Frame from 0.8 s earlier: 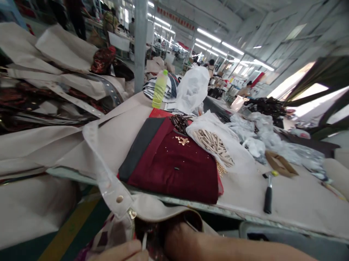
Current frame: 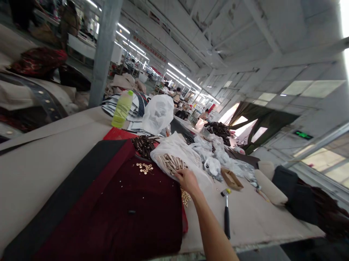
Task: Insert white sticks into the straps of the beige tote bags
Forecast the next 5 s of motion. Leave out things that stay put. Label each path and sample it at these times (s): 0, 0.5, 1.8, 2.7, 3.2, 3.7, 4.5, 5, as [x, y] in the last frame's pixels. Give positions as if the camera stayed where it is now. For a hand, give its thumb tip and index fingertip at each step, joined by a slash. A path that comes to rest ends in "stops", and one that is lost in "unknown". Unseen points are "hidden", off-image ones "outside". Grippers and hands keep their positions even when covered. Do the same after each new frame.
white stick-like strip: [177, 171] [105, 253] hidden hidden outside [131, 250] [149, 237] [148, 236]
right hand: [175, 175]/[175, 175] [132, 260]/[121, 255] unknown

